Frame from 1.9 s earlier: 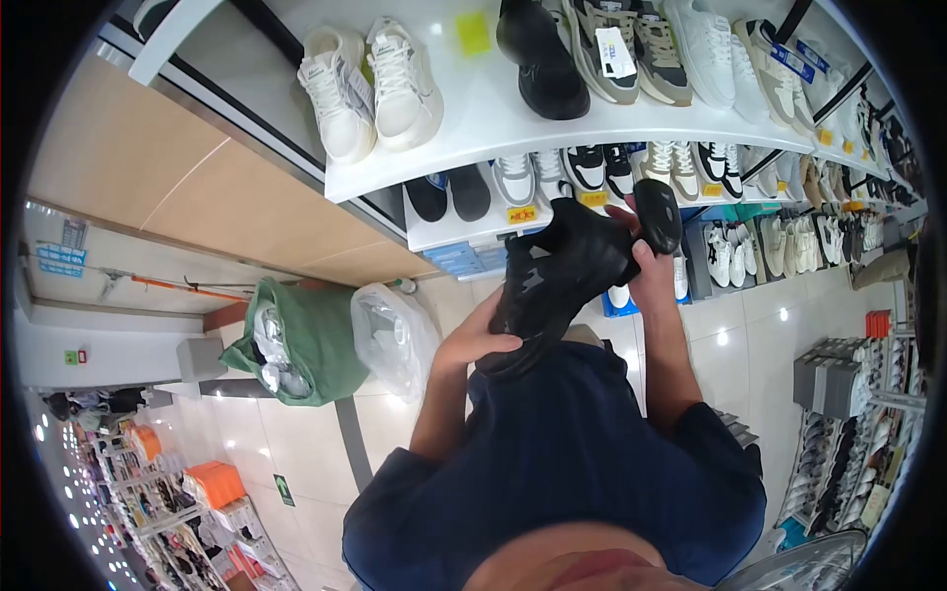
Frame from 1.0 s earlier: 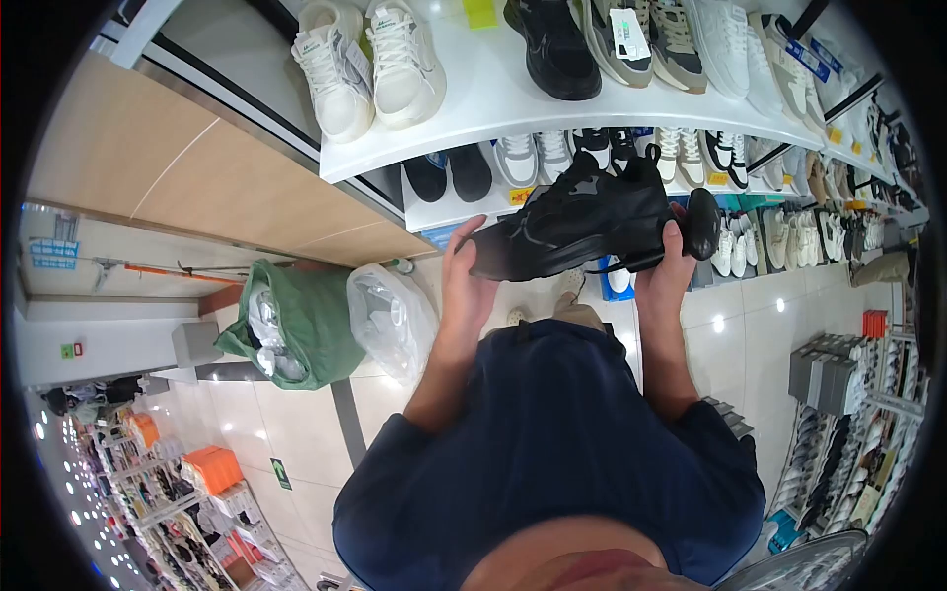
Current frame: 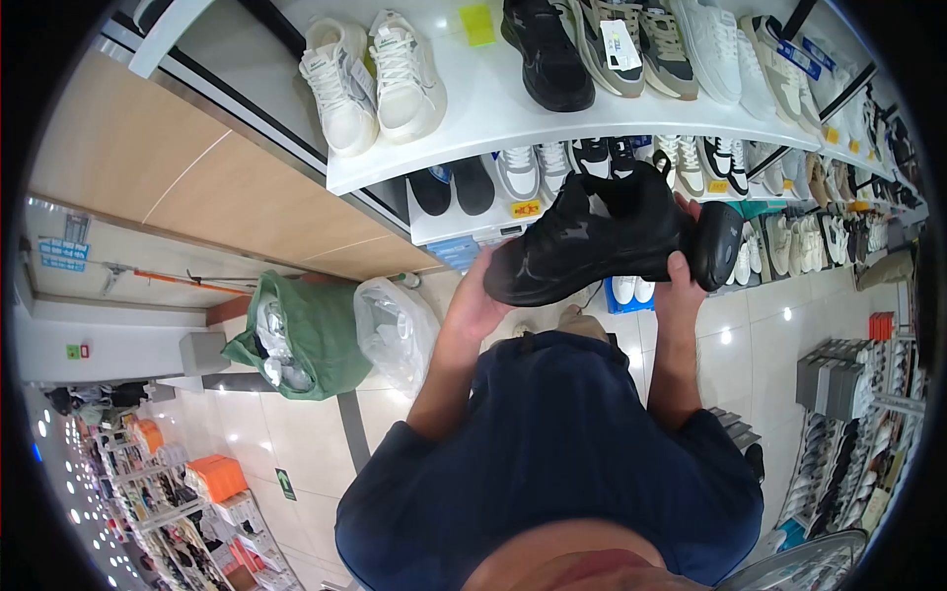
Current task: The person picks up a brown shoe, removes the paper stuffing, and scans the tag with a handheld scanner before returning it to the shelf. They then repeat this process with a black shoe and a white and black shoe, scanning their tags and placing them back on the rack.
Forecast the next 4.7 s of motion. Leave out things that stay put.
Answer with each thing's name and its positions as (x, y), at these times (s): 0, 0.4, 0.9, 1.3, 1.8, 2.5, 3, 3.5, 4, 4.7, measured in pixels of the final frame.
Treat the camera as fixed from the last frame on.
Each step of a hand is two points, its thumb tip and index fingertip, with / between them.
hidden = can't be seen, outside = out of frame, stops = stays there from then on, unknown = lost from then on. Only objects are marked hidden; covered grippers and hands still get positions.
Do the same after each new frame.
black handheld barcode scanner: (716, 245) (708, 221) (702, 213) (688, 201) (685, 217) (631, 202) (633, 218) (662, 214) (656, 213) (681, 175)
chunky black sneaker with blue and white tag: (589, 236) (590, 240) (576, 233) (568, 230) (547, 203) (546, 194) (556, 204) (581, 195) (567, 198) (555, 230)
left hand: (489, 248)/(517, 237) (497, 271)/(482, 222) (492, 253)/(502, 235) (483, 258)/(497, 237) (503, 269)/(492, 236) (519, 277)/(495, 224) (491, 200)/(500, 190) (519, 271)/(529, 261) (525, 287)/(504, 236) (469, 291)/(512, 266)
right hand: (673, 251)/(693, 202) (694, 228)/(685, 202) (674, 220)/(686, 191) (659, 211)/(672, 181) (654, 214)/(669, 190) (583, 209)/(602, 201) (588, 225)/(606, 208) (616, 213)/(636, 204) (605, 217)/(627, 204) (655, 185)/(662, 153)

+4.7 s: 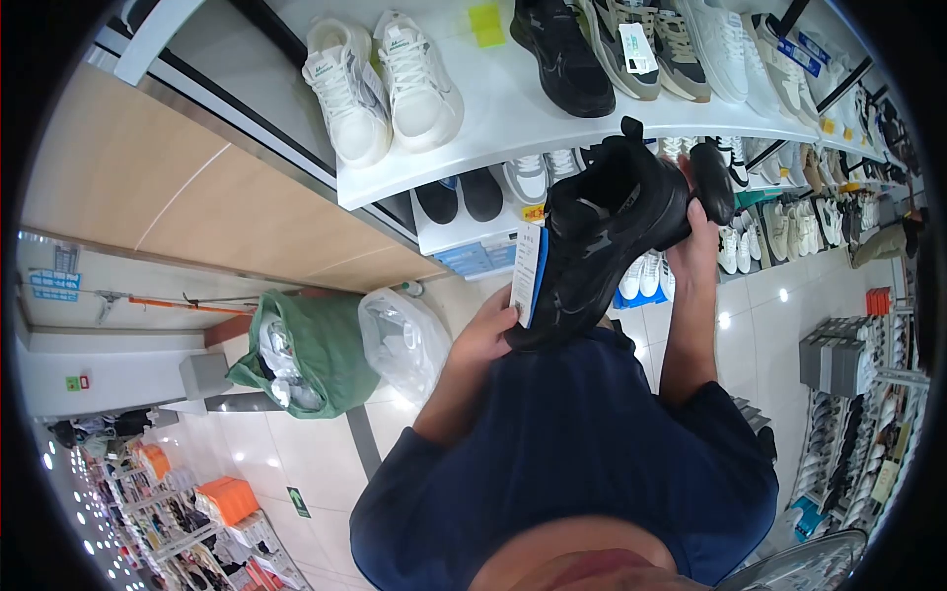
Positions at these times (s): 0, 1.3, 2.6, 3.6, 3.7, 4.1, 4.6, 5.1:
black handheld barcode scanner: (712, 183) (666, 153) (695, 160) (711, 189) (711, 191) (713, 204) (714, 225) (642, 253)
chunky black sneaker with blue and white tag: (595, 241) (585, 218) (494, 26) (493, 33) (493, 33) (497, 36) (493, 62) (493, 62)
left hand: (513, 309)/(547, 278) (577, 314)/(566, 287) (539, 78)/(479, 48) (541, 90)/(483, 64) (542, 91)/(483, 65) (546, 96)/(488, 68) (568, 208)/(541, 182) (537, 283)/(527, 271)
right hand: (691, 195)/(691, 160) (644, 176)/(641, 139) (683, 178)/(672, 154) (699, 208)/(690, 191) (699, 210)/(690, 189) (700, 222)/(692, 202) (696, 244)/(690, 229) (622, 284)/(619, 270)

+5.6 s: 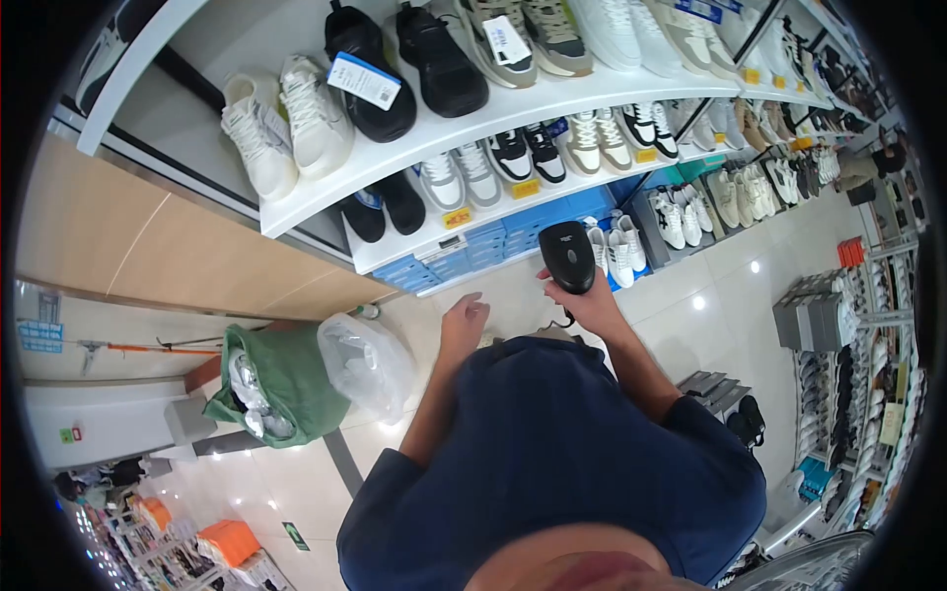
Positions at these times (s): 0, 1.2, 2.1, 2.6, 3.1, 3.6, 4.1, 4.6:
black handheld barcode scanner: (567, 257) (582, 309) (474, 282) (491, 246) (528, 235) (487, 233) (469, 217) (499, 227)
black mesh sneaker: (401, 202) (401, 202) (401, 202) (401, 202) (405, 214) (398, 251) (409, 285) (412, 275)
left hand: (486, 306)/(479, 294) (512, 343)/(506, 330) (417, 310)/(423, 302) (403, 250)/(409, 252) (403, 219)/(408, 225) (387, 299)/(394, 299) (372, 328)/(391, 318) (361, 307)/(376, 292)
right hand: (546, 288)/(546, 277) (563, 338)/(566, 327) (454, 313)/(456, 299) (470, 277)/(474, 265) (504, 259)/(507, 252) (468, 258)/(470, 251) (450, 254)/(451, 211) (465, 257)/(485, 215)

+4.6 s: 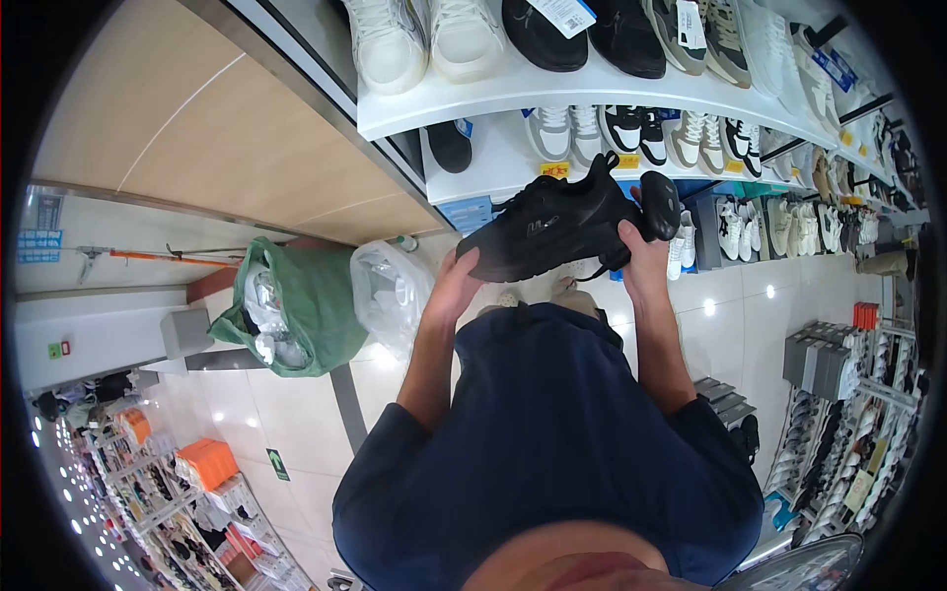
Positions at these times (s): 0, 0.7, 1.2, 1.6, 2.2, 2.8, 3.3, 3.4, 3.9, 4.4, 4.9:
black handheld barcode scanner: (660, 205) (664, 209) (677, 233) (642, 242) (664, 220) (645, 206) (613, 179) (613, 180) (599, 206) (607, 227) (593, 212)
black mesh sneaker: (552, 226) (552, 231) (556, 238) (557, 249) (542, 231) (543, 216) (542, 234) (538, 232) (512, 195) (504, 138) (505, 143)
left hand: (473, 247)/(489, 233) (457, 239)/(489, 232) (452, 228)/(478, 212) (529, 247)/(510, 251) (503, 237)/(504, 242) (493, 203)/(505, 212) (503, 222)/(508, 230) (498, 231)/(509, 236) (503, 222)/(500, 226) (499, 149)/(487, 155) (501, 151)/(487, 158)
right hand: (620, 224)/(642, 187) (631, 222)/(649, 191) (622, 272)/(641, 190) (581, 281)/(609, 208) (613, 260)/(628, 188) (603, 249)/(616, 176) (585, 205)/(594, 172) (589, 198)/(588, 178) (587, 209)/(582, 208) (594, 240)/(591, 240) (580, 230)/(581, 231)

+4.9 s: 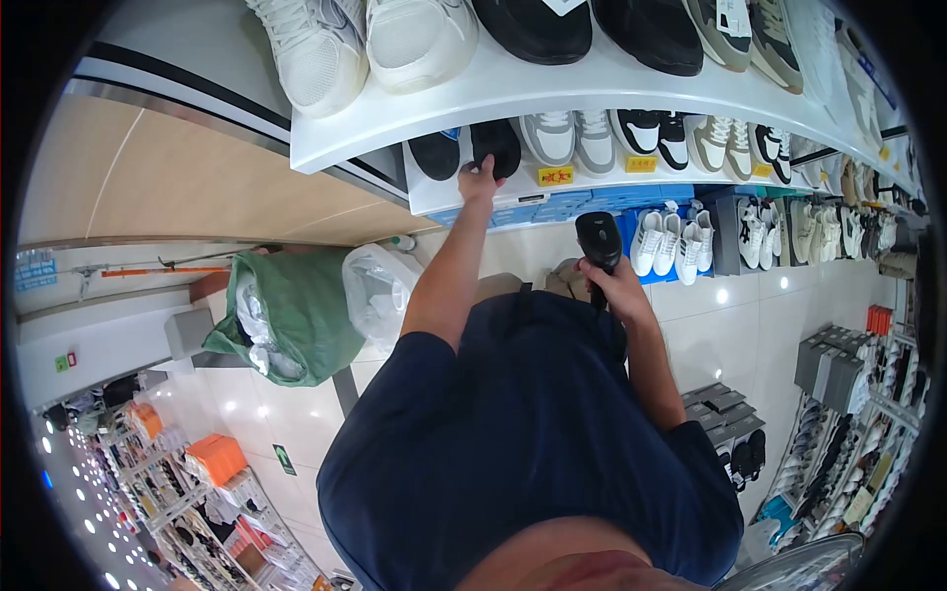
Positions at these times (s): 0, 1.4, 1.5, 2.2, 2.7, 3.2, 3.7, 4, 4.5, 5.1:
black handheld barcode scanner: (599, 241) (611, 242) (626, 233) (746, 262) (772, 262) (716, 198) (718, 203) (726, 209) (725, 208) (704, 179)
black mesh sneaker with blue tag: (435, 154) (483, 254) (511, 263) (638, 271) (656, 270) (609, 243) (618, 229) (626, 221) (627, 219) (607, 242)
left hand: (492, 154)/(477, 161) (489, 308)/(477, 271) (500, 328)/(490, 278) (566, 272)/(547, 265) (558, 243)/(590, 256) (516, 239)/(540, 256) (580, 299)/(534, 274) (609, 297)/(573, 266) (602, 296)/(566, 265) (535, 282)/(527, 263)
right hand: (582, 265)/(583, 263) (585, 263)/(583, 242) (594, 264)/(600, 217) (672, 307)/(711, 204) (706, 304)/(731, 196) (679, 226)/(676, 184) (685, 208)/(671, 183) (689, 215)/(680, 185) (687, 216)/(681, 183) (689, 203)/(658, 175)

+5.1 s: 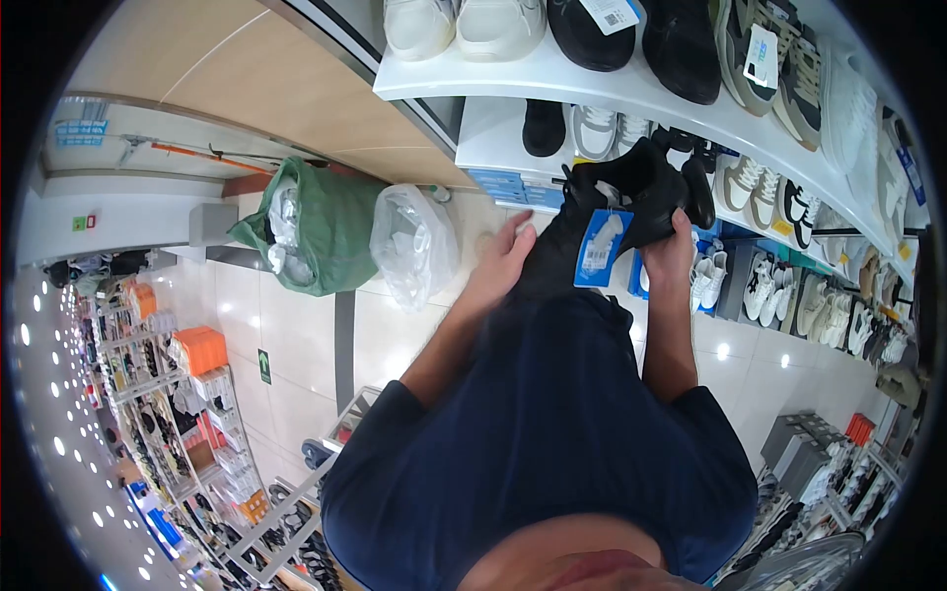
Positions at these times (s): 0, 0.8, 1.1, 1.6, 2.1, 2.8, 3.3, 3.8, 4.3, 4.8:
black handheld barcode scanner: (698, 194) (564, 181) (551, 219) (545, 227) (536, 225) (541, 241) (676, 389) (747, 471) (806, 439) (850, 412)
black mesh sneaker with blue tag: (604, 222) (492, 237) (470, 193) (485, 115) (490, 114) (497, 111) stops
left hand: (533, 230)/(534, 219) (486, 275)/(491, 238) (479, 214)/(468, 186) (504, 116)/(468, 92) (501, 122)/(466, 101) (452, 263)/(454, 252) (602, 314)/(608, 301) (715, 427)/(721, 418) (788, 389)/(790, 382) (833, 366)/(833, 360)
right hand: (678, 208)/(661, 181) (544, 192)/(536, 183) (528, 224)/(532, 214) (521, 238)/(526, 243) (513, 242)/(520, 241) (507, 252)/(524, 247) (655, 394)/(670, 385) (732, 470)/(734, 468) (800, 439)/(799, 439) (845, 413)/(846, 411)

